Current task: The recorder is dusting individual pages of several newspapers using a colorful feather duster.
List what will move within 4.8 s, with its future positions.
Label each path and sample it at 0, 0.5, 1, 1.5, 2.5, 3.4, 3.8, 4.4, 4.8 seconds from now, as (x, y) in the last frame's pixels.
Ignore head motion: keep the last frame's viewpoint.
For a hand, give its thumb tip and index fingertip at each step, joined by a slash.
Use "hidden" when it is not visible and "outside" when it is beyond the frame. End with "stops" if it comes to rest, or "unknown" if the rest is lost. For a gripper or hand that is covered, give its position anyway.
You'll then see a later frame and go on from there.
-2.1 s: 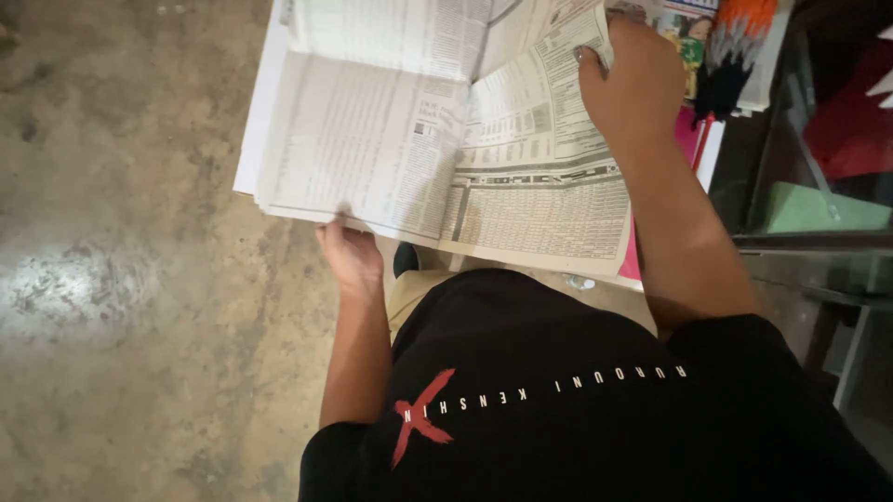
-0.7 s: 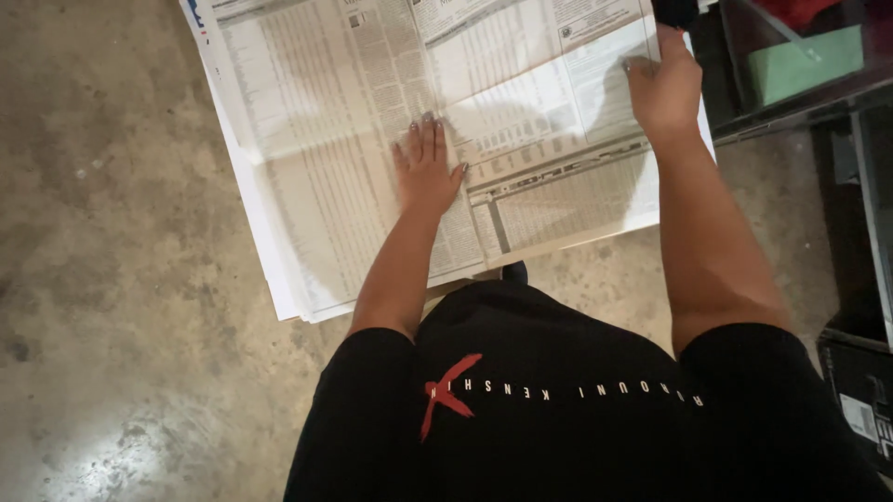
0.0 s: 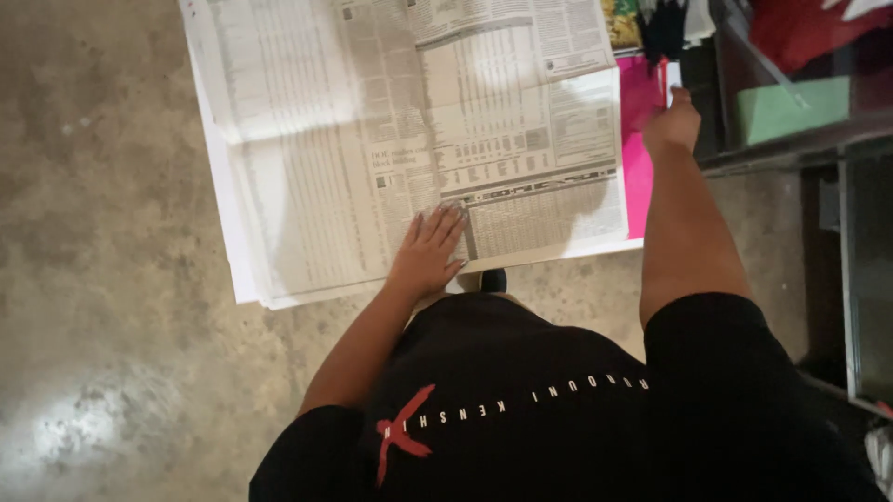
colorful feather duster: (664, 28) (496, 219) (529, 212) (599, 167) (587, 9) (354, 254) (365, 257) (356, 131) (273, 69)
left hand: (463, 263)/(461, 216) (467, 272)/(441, 211) (462, 272)/(436, 213) (462, 273)/(436, 214) (465, 269)/(444, 206) (360, 330)/(359, 329) (344, 334)/(341, 330) (312, 208)/(313, 195) (260, 162)/(261, 158)
right hand: (655, 109)/(676, 91) (562, 290)/(554, 260) (572, 300)/(565, 276) (595, 254)/(599, 239) (604, 106)/(605, 82) (440, 231)/(423, 199) (445, 230)/(429, 201) (440, 239)/(423, 210) (440, 243)/(423, 213)

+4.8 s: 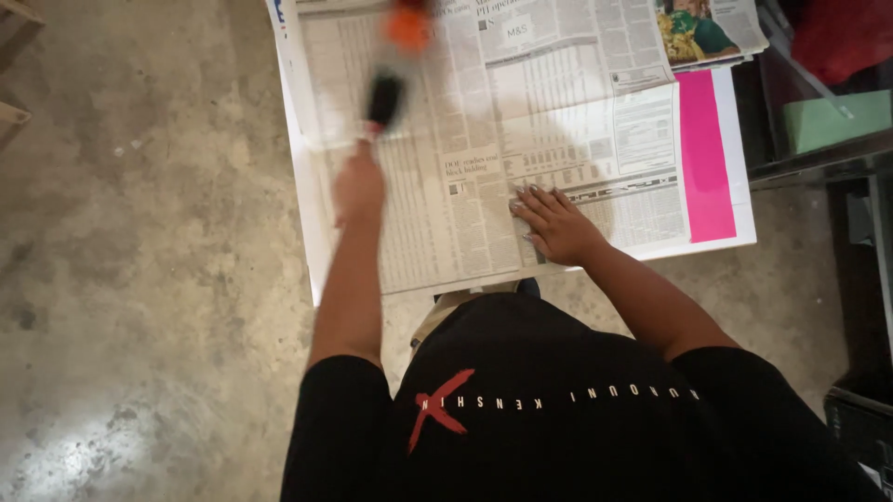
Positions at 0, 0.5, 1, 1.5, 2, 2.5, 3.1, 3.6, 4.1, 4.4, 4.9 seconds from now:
broadsheet newspaper with comics and classifieds: (495, 119) (495, 119) (495, 119) (495, 119) (495, 119) (501, 95) (517, 109) (490, 110) (520, 90) (546, 93) (526, 102)
colorful feather duster: (393, 67) (342, 62) (553, 47) outside (768, 14) stops
left hand: (365, 153)/(362, 151) (339, 148)/(338, 150) (520, 170)/(521, 157) (559, 250)/(575, 215) (566, 221)/(564, 222) (560, 207)/(553, 205) (461, 213)/(461, 216) (433, 257)/(428, 254) (508, 232)/(498, 241) (528, 151)/(519, 109) (524, 157)/(512, 118)
right hand: (528, 235)/(514, 205) (528, 237)/(514, 206) (513, 207)/(506, 195) (693, 127)/(705, 101) (687, 142)/(692, 130) (666, 142)/(652, 149) (655, 154)/(654, 156) (666, 154)/(664, 159) (701, 120)/(699, 119) (687, 127)/(687, 122) (727, 147)/(724, 144)

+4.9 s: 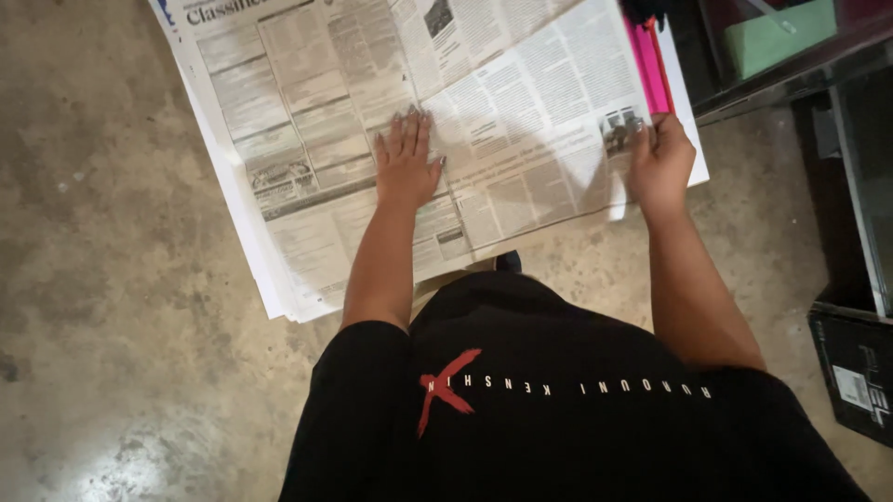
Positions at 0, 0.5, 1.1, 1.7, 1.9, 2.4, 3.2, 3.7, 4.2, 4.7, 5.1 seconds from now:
colorful feather duster: (646, 14) (646, 14) (630, 42) (648, 174) (522, 231) (639, 160) (560, 6) (476, 56) (402, 203) (287, 287) (264, 279)
left hand: (441, 158)/(423, 116) (477, 243)/(466, 202) (485, 253)/(476, 209) (483, 256)/(462, 211) (481, 254)/(460, 217) (479, 261)/(464, 212) (488, 245)/(468, 196) (494, 169)/(483, 155) (412, 275)/(407, 267) (330, 334)/(338, 337) (292, 341)/(301, 341)
right hand: (641, 126)/(639, 122) (644, 84)/(677, 48) (623, 131)/(628, 112) (641, 261)/(644, 241) (588, 288)/(581, 270) (634, 243)/(637, 223) (584, 92)/(583, 63) (521, 142)/(512, 113) (472, 203)/(450, 177) (466, 220)/(445, 188) (461, 229)/(438, 197)

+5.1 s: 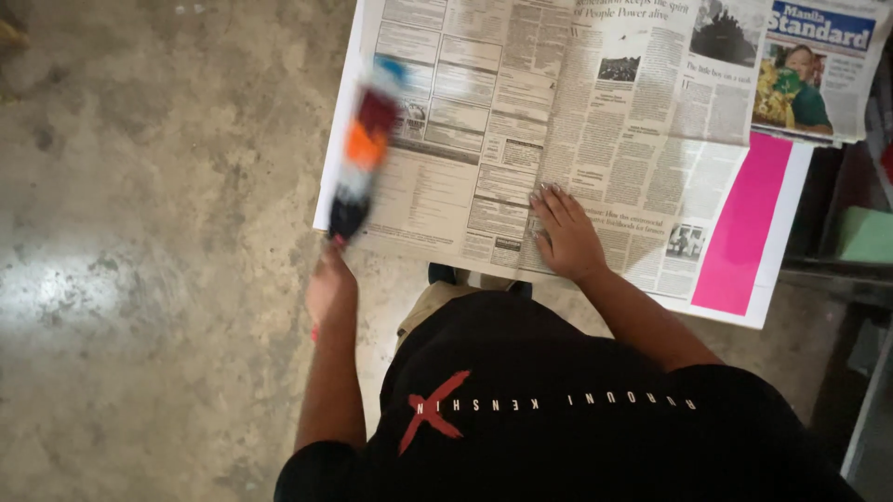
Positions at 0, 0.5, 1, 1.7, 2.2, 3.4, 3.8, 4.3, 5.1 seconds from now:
broadsheet newspaper with comics and classifieds: (554, 105) (554, 105) (554, 105) (554, 105) (554, 105) (578, 121) (586, 133) (597, 132) (592, 122)
colorful feather duster: (356, 181) (454, 66) (419, 45) (642, 104) (859, 152) outside stops
left hand: (331, 252)/(335, 257) (400, 137)/(399, 127) (375, 117)/(377, 105) (578, 206)/(592, 183) (583, 287)/(609, 258) (617, 277)/(633, 233) (599, 152)/(572, 118) (434, 124)/(423, 134) (407, 133)/(401, 137)
right hand: (538, 236)/(536, 196) (528, 241)/(523, 204) (527, 247)/(523, 209) (590, 227)/(588, 210) (782, 244)/(811, 213) (758, 180)/(756, 176) (611, 160)/(599, 134) (603, 195)/(614, 169) (564, 203)/(572, 165)

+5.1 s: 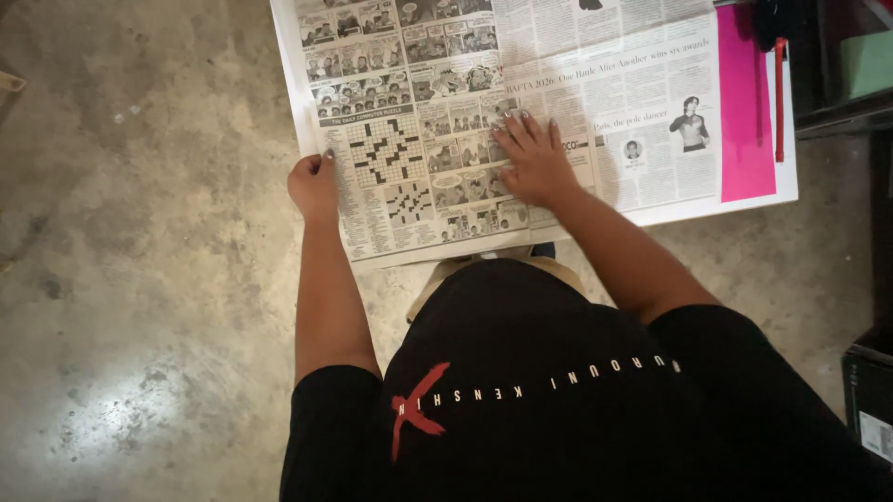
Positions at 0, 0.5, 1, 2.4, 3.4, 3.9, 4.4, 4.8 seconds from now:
colorful feather duster: (780, 17) (780, 17) outside (765, 169) outside (530, 65) (476, 217) (330, 232)
left hand: (327, 155)/(325, 160) (327, 146)/(303, 142) (513, 222)/(519, 182) (537, 242)/(527, 184) (545, 234)/(534, 177) (530, 158)/(531, 146) (437, 299)/(433, 297) (353, 312)/(349, 314)
right hand: (503, 164)/(496, 123) (729, 104)/(798, 74) (740, 96)/(745, 83) (697, 267)/(708, 247) (720, 89)/(715, 60) (531, 182)/(541, 137) (504, 211)/(485, 181) (498, 217)/(480, 186)

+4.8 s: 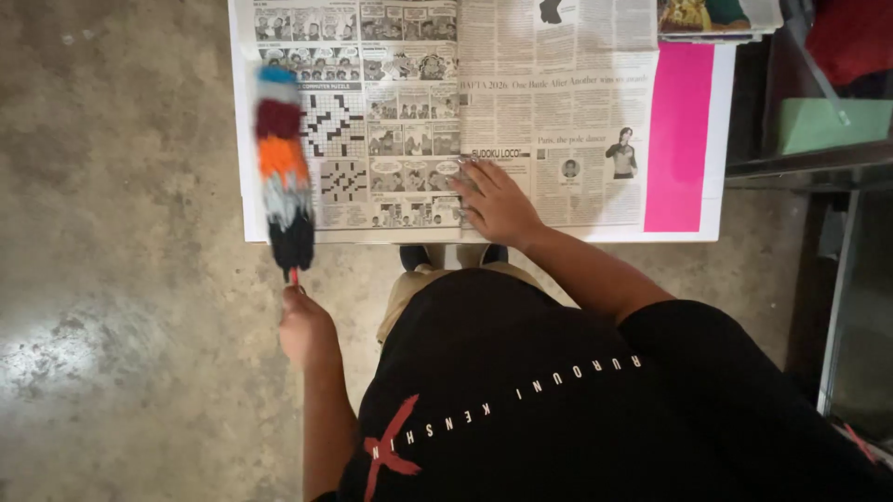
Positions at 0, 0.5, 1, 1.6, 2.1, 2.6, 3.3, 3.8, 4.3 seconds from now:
broadsheet newspaper with comics and classifieds: (459, 63) (459, 63) (459, 63) (459, 63) (459, 63) (459, 63) (459, 63) (409, 62) (355, 77)
colorful feather duster: (287, 204) (227, 158) (299, 7) outside (480, 28) (681, 37) (703, 2) stops
left hand: (305, 289)/(301, 291) (242, 256)/(241, 254) (264, 105)/(262, 92) (217, 82)/(211, 78) (485, 150)/(492, 128) (507, 235)/(528, 194) (511, 232)/(530, 190) (484, 193)/(428, 131) (352, 213)/(319, 198)
right hand: (466, 213)/(452, 179) (464, 219)/(446, 185) (464, 223)/(447, 192) (455, 223)/(441, 190) (465, 191)/(466, 163) (662, 142)/(669, 122) (602, 111)/(605, 108) (475, 51)/(464, 23) (406, 95)/(408, 62)

